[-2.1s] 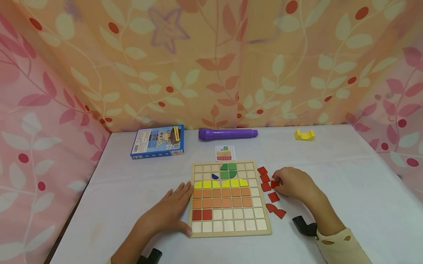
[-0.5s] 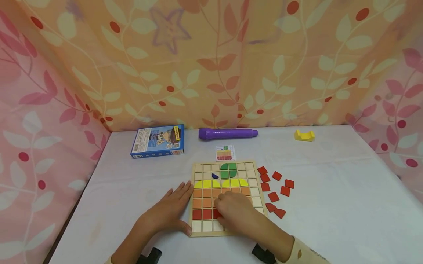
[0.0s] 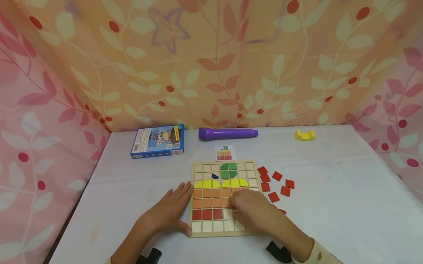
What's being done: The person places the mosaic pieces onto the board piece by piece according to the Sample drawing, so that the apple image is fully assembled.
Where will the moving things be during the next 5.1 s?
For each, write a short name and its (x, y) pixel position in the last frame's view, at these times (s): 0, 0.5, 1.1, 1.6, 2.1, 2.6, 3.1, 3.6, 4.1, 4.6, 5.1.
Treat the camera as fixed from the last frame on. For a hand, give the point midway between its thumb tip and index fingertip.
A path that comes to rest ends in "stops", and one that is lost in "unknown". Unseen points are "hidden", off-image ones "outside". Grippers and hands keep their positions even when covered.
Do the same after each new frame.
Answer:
red square tile: (274, 197) (274, 197) (272, 195) (269, 195) (258, 200) (230, 212) stops
red square tile: (266, 187) (266, 187) (266, 187) (266, 187) (266, 187) (266, 187) (266, 187) (265, 186) (265, 185) (256, 193) (237, 211)
right hand: (231, 214) (269, 198) (275, 201) (271, 200) (261, 207) (231, 217) (231, 215) (263, 190) (265, 190) (256, 199) (235, 216)

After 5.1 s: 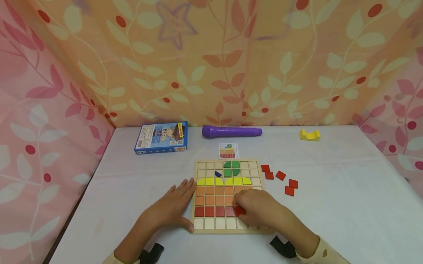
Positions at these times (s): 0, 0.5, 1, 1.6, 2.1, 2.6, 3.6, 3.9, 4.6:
red square tile: (269, 175) (269, 175) (270, 176) (270, 182) (256, 199) (251, 211) stops
right hand: (238, 215) (242, 212) (272, 180) (271, 186) (259, 202) (254, 215) (274, 211) stops

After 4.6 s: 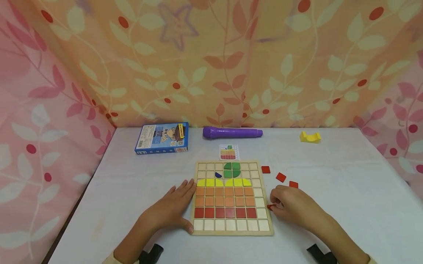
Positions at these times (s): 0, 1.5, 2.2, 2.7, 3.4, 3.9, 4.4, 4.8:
red quarter-circle tile: (271, 207) (224, 220) (197, 223) stops
red square tile: (290, 194) (290, 194) (290, 194) (290, 194) (291, 192) (290, 190) (276, 196) (248, 207)
right hand: (275, 210) (226, 227) (197, 228) (209, 233) (287, 194) (288, 195) (274, 200) (245, 211)

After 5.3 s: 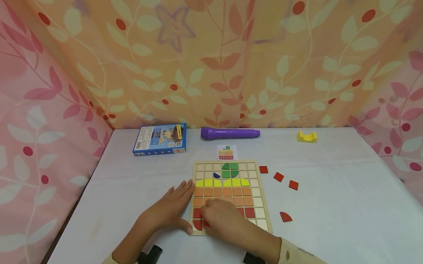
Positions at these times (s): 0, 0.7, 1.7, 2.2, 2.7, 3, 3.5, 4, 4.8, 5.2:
red square tile: (264, 169) (264, 169) (264, 179) (254, 191) (221, 216) (217, 224) stops
red square tile: (279, 177) (279, 177) (279, 177) (279, 177) (279, 177) (279, 177) (279, 177) (278, 179) (267, 185) (247, 202)
right hand: (207, 223) (231, 209) (264, 183) (253, 195) (223, 223) (218, 229) (228, 225) (273, 182) (263, 188) (244, 208)

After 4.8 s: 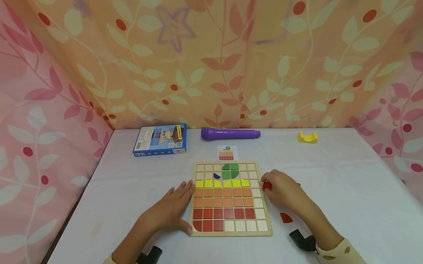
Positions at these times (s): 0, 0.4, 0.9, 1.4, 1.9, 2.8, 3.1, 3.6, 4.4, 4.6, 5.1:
red square tile: (267, 186) (247, 203) (228, 224) stops
red square tile: (298, 184) (298, 184) (298, 184) (295, 186) (291, 186) (248, 213) (237, 224) stops
red quarter-circle tile: (286, 218) (286, 218) (286, 218) (286, 218) (286, 218) (286, 218) (286, 218) (287, 219) (289, 220) (287, 223) (258, 224)
right hand: (263, 188) (245, 209) (228, 232) (296, 189) (290, 189) (247, 216) (238, 230) (265, 222) (291, 227) (290, 229) (258, 228)

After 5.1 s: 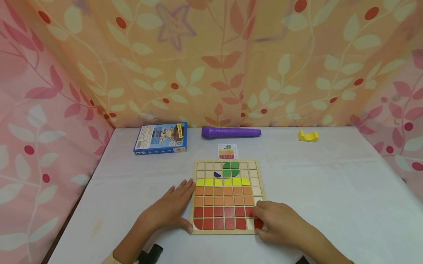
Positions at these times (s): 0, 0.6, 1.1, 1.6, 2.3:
right hand: (258, 227) (250, 220) (243, 228) (241, 196) (234, 199)

